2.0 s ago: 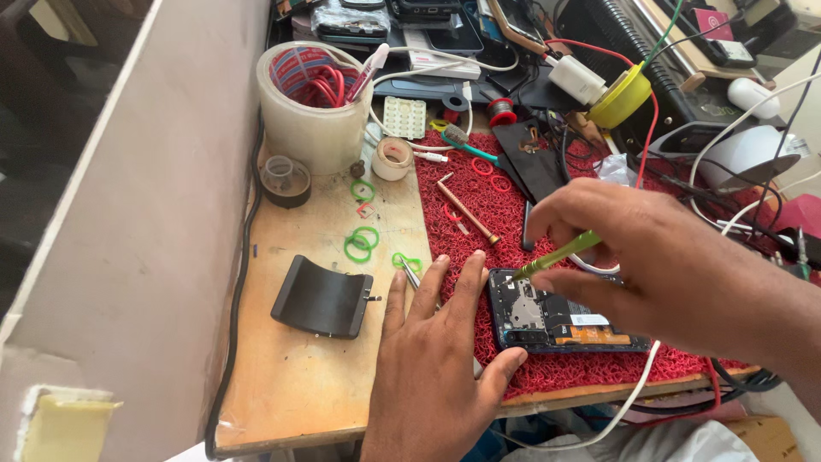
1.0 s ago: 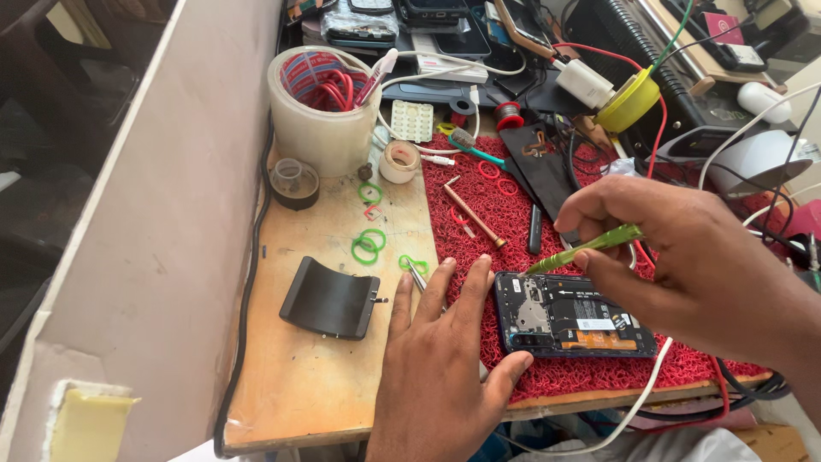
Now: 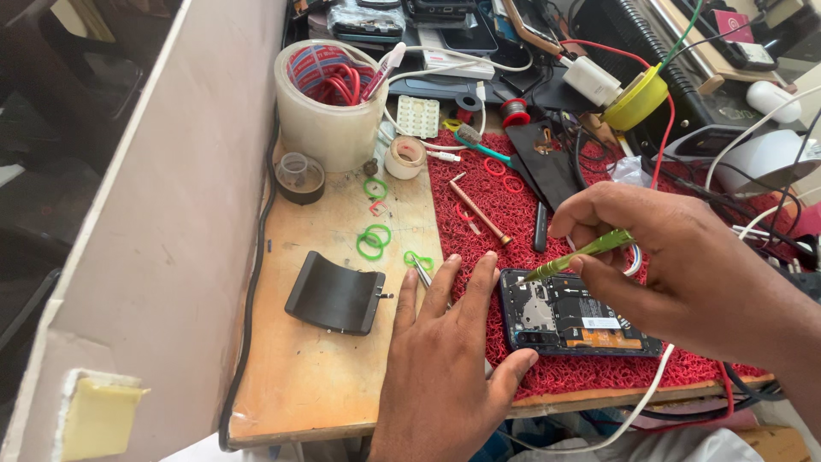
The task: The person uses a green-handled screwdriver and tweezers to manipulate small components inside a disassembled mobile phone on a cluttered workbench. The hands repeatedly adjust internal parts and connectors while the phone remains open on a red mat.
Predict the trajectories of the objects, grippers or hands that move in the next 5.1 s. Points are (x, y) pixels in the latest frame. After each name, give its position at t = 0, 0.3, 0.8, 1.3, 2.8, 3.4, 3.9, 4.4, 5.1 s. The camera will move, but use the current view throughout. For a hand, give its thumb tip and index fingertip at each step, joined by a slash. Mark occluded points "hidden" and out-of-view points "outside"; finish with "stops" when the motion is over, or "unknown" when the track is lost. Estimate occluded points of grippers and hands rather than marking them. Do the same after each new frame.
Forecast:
green-handled screwdriver: (581, 254) (584, 254) (584, 254) (586, 252) (589, 256) (592, 257) (605, 251) (612, 251) (580, 256)
metal tweezers: (426, 280) (426, 280) (426, 280) (426, 280) (426, 280) (426, 280) (426, 280) (426, 280) (444, 330)
left hand: (533, 359)/(485, 258) (532, 361)/(484, 260) (534, 359)/(483, 261) (533, 362)/(482, 261) (532, 370)/(483, 270) (534, 370)/(485, 270) (532, 371)/(484, 270) (531, 371)/(485, 265) (471, 286)/(463, 254)
right hand: (578, 271)/(563, 232) (588, 272)/(566, 229) (593, 273)/(568, 231) (587, 273)/(566, 228) (582, 280)/(555, 234) (587, 285)/(555, 240) (568, 270)/(569, 241) (570, 265)/(568, 245) (580, 267)/(582, 256)

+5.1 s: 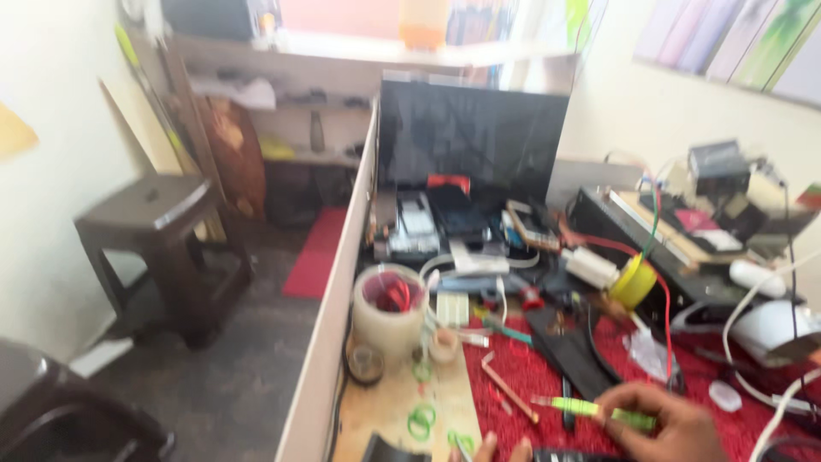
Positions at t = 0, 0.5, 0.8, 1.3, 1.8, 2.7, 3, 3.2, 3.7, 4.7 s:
metal tweezers: outside outside outside outside outside outside outside outside outside (461, 444)
left hand: (512, 439)/(501, 407) outside/(499, 428) outside outside/(514, 448) outside/(520, 449) outside/(520, 450) outside/(522, 454) outside/(524, 456) outside/(526, 456) outside
right hand: (610, 420)/(609, 409) outside/(529, 450) outside outside outside/(566, 451) outside/(569, 449) outside/(575, 459) outside/(569, 461) outside/(568, 459) (474, 459)/(455, 440)

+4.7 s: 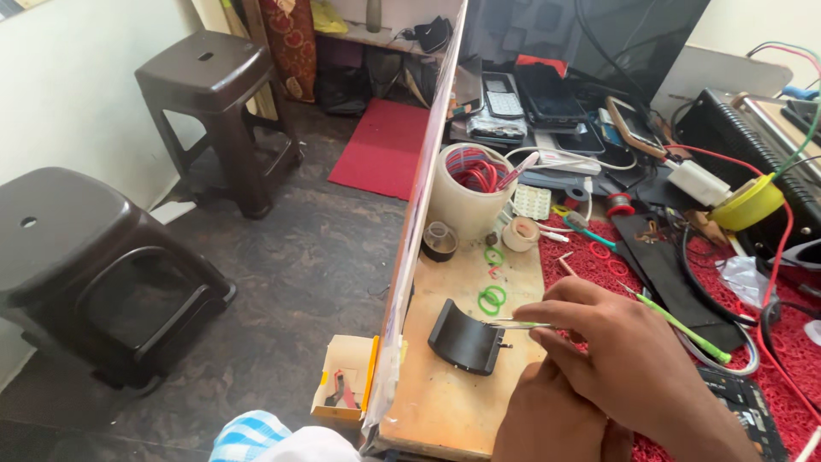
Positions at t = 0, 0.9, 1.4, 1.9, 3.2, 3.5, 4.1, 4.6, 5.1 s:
green-handled screwdriver: (680, 327) (680, 327) (680, 331) (723, 392) hidden (667, 386) (679, 382) (684, 381) (692, 378)
metal tweezers: (529, 325) (537, 373) (540, 394) (553, 403) hidden hidden hidden hidden hidden
right hand: (540, 340)/(521, 321) (619, 366)/(622, 341) (676, 344)/(682, 333) (723, 416)/(713, 396) (671, 396)/(679, 386) (686, 411)/(638, 376) (653, 386)/(640, 353) (674, 374)/(668, 351) (679, 387)/(671, 354)

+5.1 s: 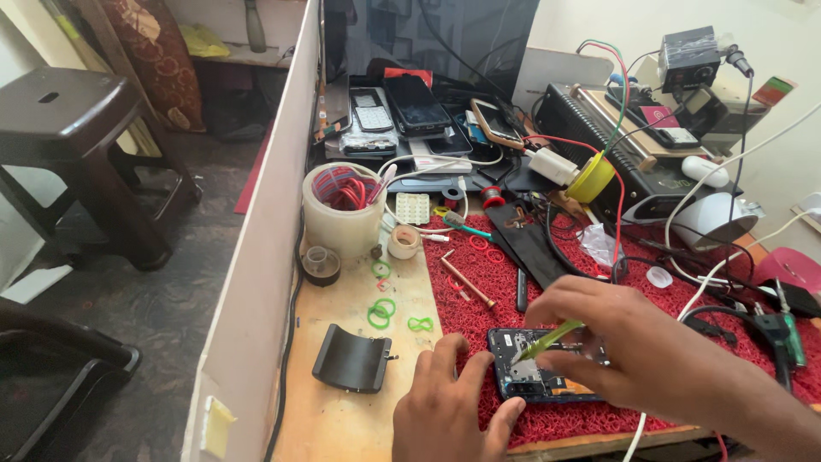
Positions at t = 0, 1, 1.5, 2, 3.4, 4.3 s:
green-handled screwdriver: (548, 340) (548, 340) (548, 340) (542, 341) (563, 274) (563, 274)
metal tweezers: hidden hidden hidden hidden (465, 388) (542, 364)
left hand: (516, 412)/(485, 360) (514, 409)/(481, 352) (514, 410)/(481, 353) (514, 408)/(479, 356) (470, 402)/(465, 349) (489, 381)/(469, 337)
right hand: (545, 350)/(539, 322) (545, 335)/(534, 316) (546, 337)/(538, 316) (540, 338)/(530, 309) outside/(480, 430) (564, 381)/(545, 354)

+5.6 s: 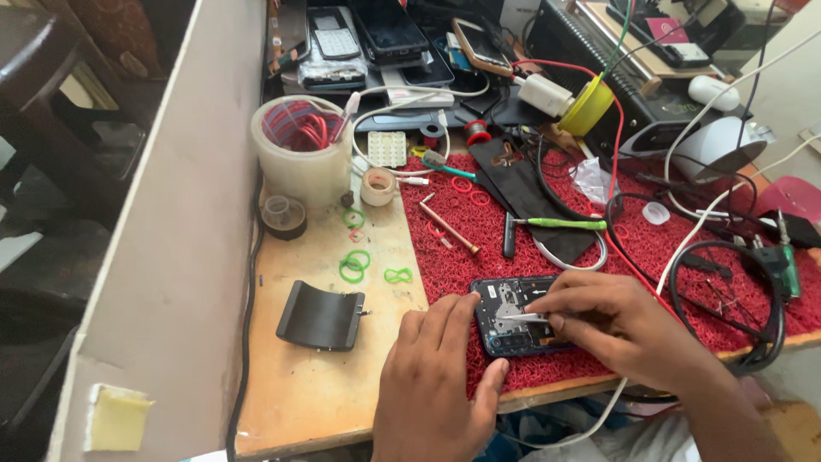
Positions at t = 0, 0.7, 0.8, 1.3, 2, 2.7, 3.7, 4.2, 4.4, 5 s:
green-handled screwdriver: (559, 223) (559, 223) (559, 223) (559, 223) (559, 223) (559, 223) (559, 223) (559, 223) (559, 223) (581, 170)
metal tweezers: (532, 317) (531, 313) (530, 312) (523, 311) (527, 312) (523, 309) (380, 294) (582, 195) (598, 195) (573, 200)
left hand: (500, 369)/(466, 293) (498, 361)/(466, 291) (497, 362)/(467, 291) (497, 363)/(467, 286) (497, 360)/(465, 281) (499, 362)/(463, 281) (503, 372)/(482, 315) (489, 386)/(451, 318) (487, 398)/(453, 330) (490, 376)/(459, 271)
right hand: (559, 328)/(532, 312) (540, 326)/(531, 306) (541, 324)/(530, 306) (538, 321)/(531, 305) (537, 323)/(527, 306) (528, 319)/(521, 302) (385, 314)/(362, 290) (583, 214)/(575, 190) (604, 217)/(591, 190) (593, 197)/(602, 172)

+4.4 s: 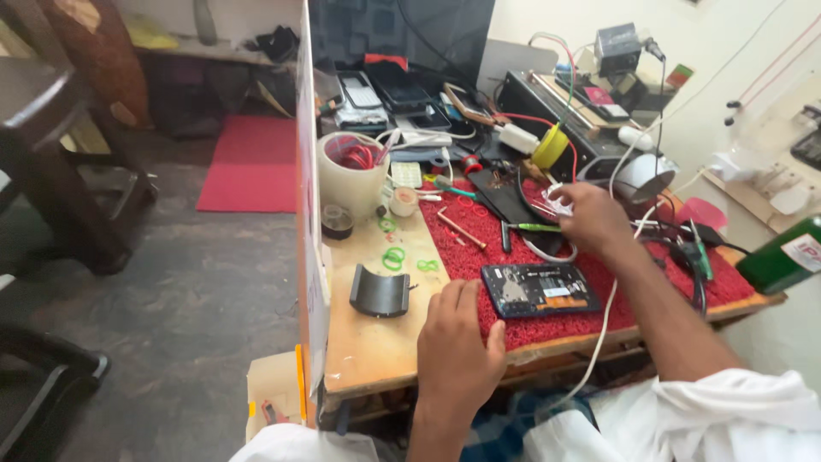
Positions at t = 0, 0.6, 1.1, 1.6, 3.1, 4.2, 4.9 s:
green-handled screwdriver: (536, 227) (546, 179) (544, 275) (539, 269) (509, 257) (493, 264) (524, 256)
left hand: (502, 327)/(475, 281) (499, 321)/(471, 248) (474, 281)/(465, 235) (491, 283)/(463, 236) (507, 311)/(463, 235) (509, 313)/(467, 236) (511, 318)/(472, 241)
right hand: (562, 217)/(551, 199) (555, 197)/(560, 181) (543, 256)/(544, 245) (532, 265)/(535, 252) (508, 270)/(526, 261) (510, 272)/(506, 258) (521, 261)/(522, 246)

